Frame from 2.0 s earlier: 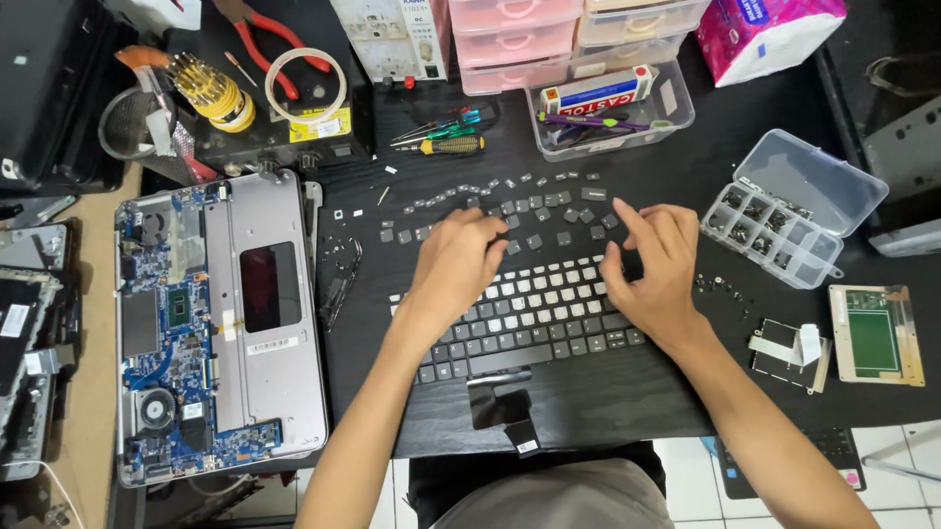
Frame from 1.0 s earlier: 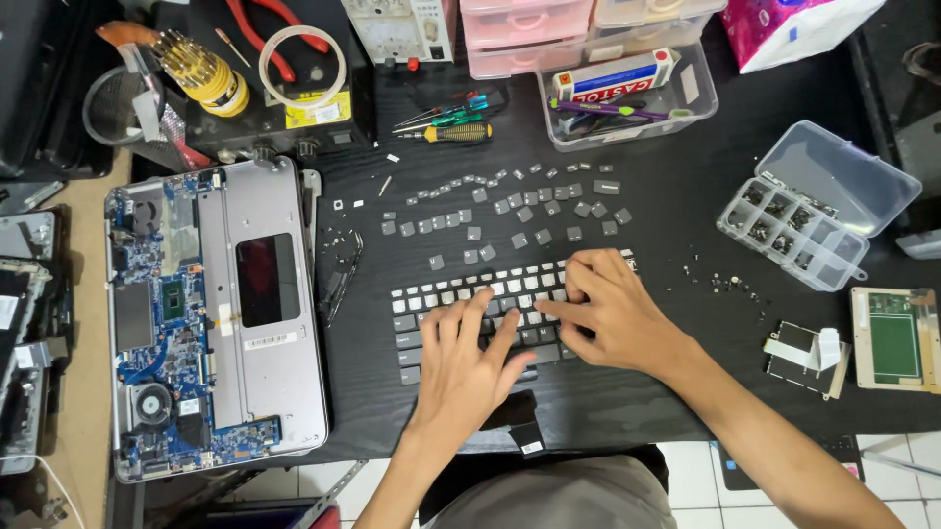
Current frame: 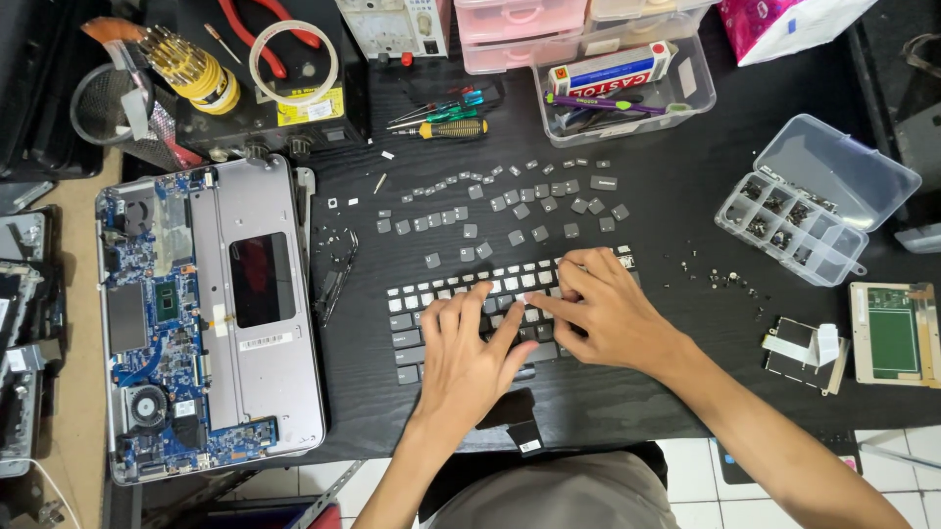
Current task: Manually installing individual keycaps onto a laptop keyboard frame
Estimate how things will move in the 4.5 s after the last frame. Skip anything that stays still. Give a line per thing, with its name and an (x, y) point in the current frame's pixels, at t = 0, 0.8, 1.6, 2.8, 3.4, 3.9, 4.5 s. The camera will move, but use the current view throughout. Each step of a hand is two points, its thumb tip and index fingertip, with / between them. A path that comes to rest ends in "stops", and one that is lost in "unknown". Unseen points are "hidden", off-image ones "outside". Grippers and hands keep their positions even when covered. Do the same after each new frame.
right hand: (559, 310)/(538, 307) (559, 310)/(537, 307) (568, 301)/(547, 300) (564, 312)/(543, 313) (595, 279)/(571, 278) (596, 277)/(571, 278) (588, 285)/(568, 284)

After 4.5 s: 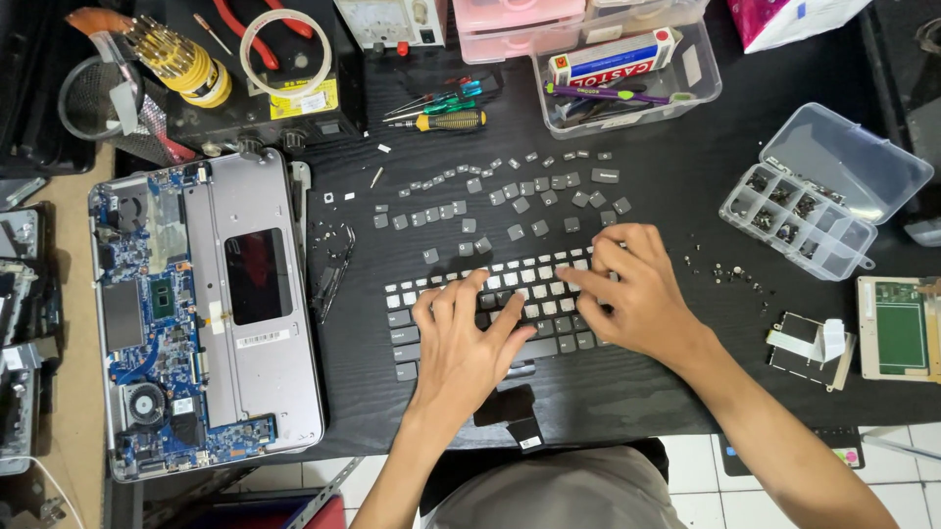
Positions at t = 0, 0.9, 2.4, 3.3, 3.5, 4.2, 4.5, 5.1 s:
left hand: (532, 327)/(517, 302) (535, 334)/(518, 307) (545, 340)/(523, 307) (547, 350)/(523, 305) (536, 351)/(520, 304) stops
right hand: (589, 281)/(568, 280) (559, 304)/(537, 303) (558, 300)/(536, 301) (560, 303)/(542, 308) stops

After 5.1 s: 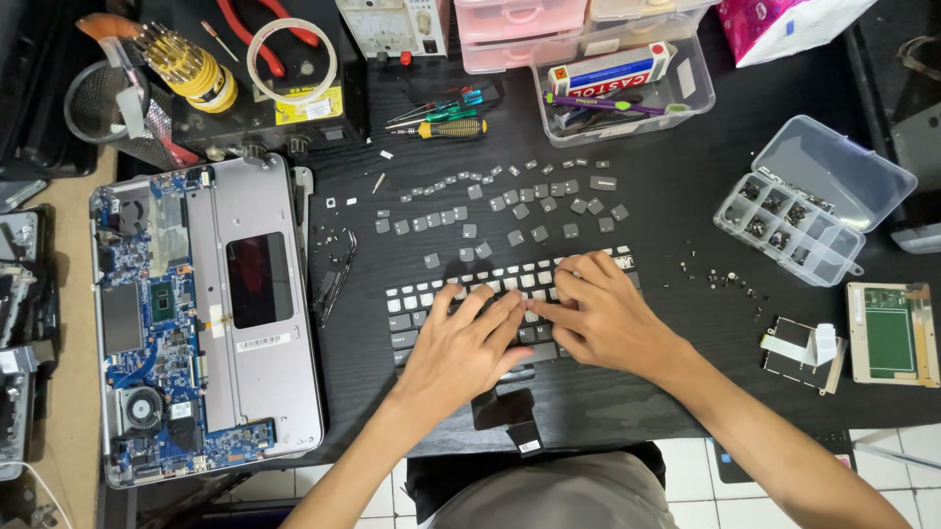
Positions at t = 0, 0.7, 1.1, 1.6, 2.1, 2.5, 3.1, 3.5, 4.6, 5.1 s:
left hand: (531, 348)/(522, 309) (519, 306)/(513, 294) (523, 303)/(518, 298) (518, 305)/(517, 299) (507, 329)/(520, 313) (513, 325)/(520, 309) (511, 329)/(522, 312) (513, 328)/(522, 310) (488, 323)/(521, 312) (490, 324)/(516, 311)

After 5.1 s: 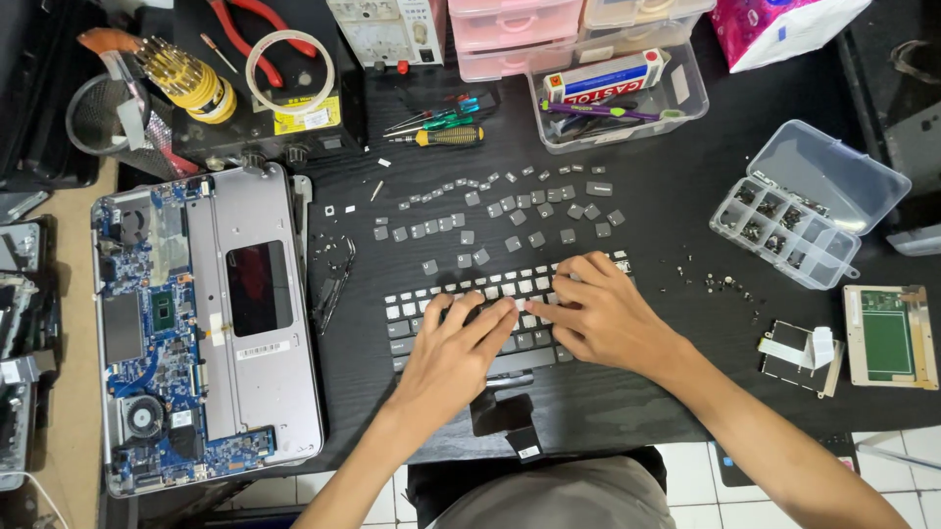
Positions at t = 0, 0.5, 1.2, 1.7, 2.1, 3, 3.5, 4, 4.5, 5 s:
left hand: (486, 330)/(512, 317) (493, 325)/(516, 316) (517, 306)/(513, 259) (516, 310)/(511, 258) (507, 320)/(516, 257) (500, 332)/(520, 308) (508, 338)/(516, 318) (495, 336)/(510, 319) (506, 361)/(518, 315) (511, 366)/(521, 322)
right hand: (558, 305)/(536, 313) (558, 307)/(536, 314) (555, 309)/(539, 316) (553, 307)/(537, 314) (551, 308)/(536, 314) (546, 310)/(534, 317) (541, 302)/(536, 303) (512, 302)/(514, 267) (518, 294)/(514, 276) (523, 290)/(519, 267)

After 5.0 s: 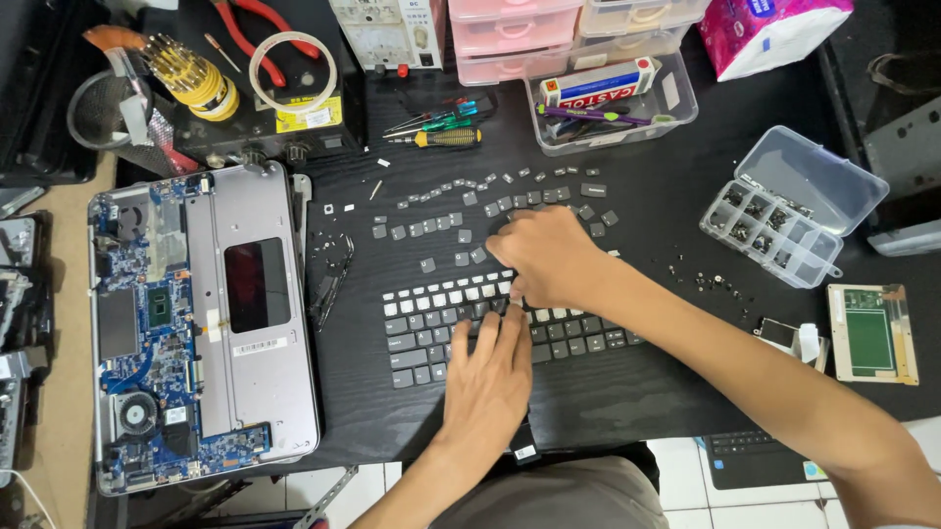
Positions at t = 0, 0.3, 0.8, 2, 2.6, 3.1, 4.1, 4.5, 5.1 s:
left hand: (510, 360)/(520, 318) (511, 360)/(523, 307) (486, 382)/(511, 306) (514, 309)/(515, 307) (500, 324)/(517, 312) (497, 321)/(518, 309) (519, 302)/(514, 306) stops
right hand: (522, 287)/(518, 264) (513, 288)/(519, 272) (539, 310)/(527, 301) (539, 312)/(539, 310) stops

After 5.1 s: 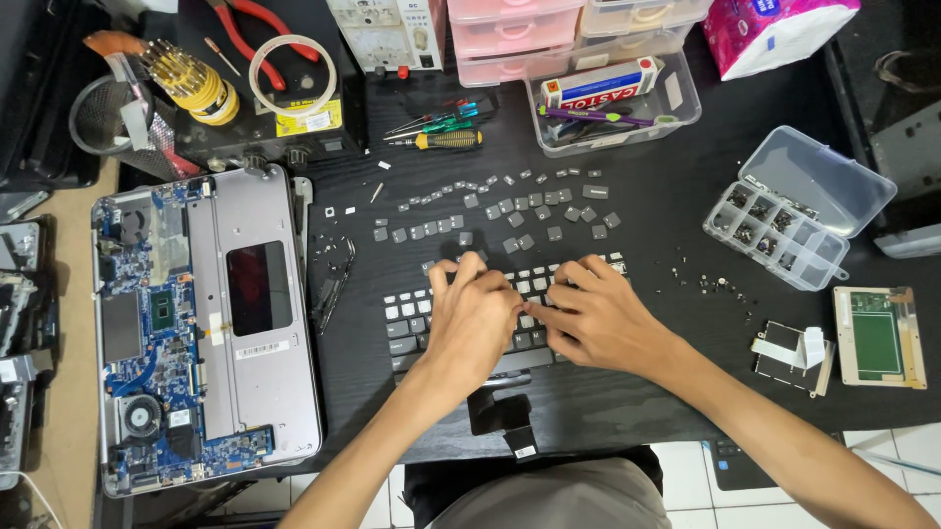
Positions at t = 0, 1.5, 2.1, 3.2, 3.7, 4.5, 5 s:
left hand: (517, 312)/(515, 315) (507, 331)/(514, 316) (499, 329)/(516, 317) (492, 333)/(516, 318) (484, 325)/(510, 317) (517, 309)/(514, 311) (507, 333)/(516, 316)

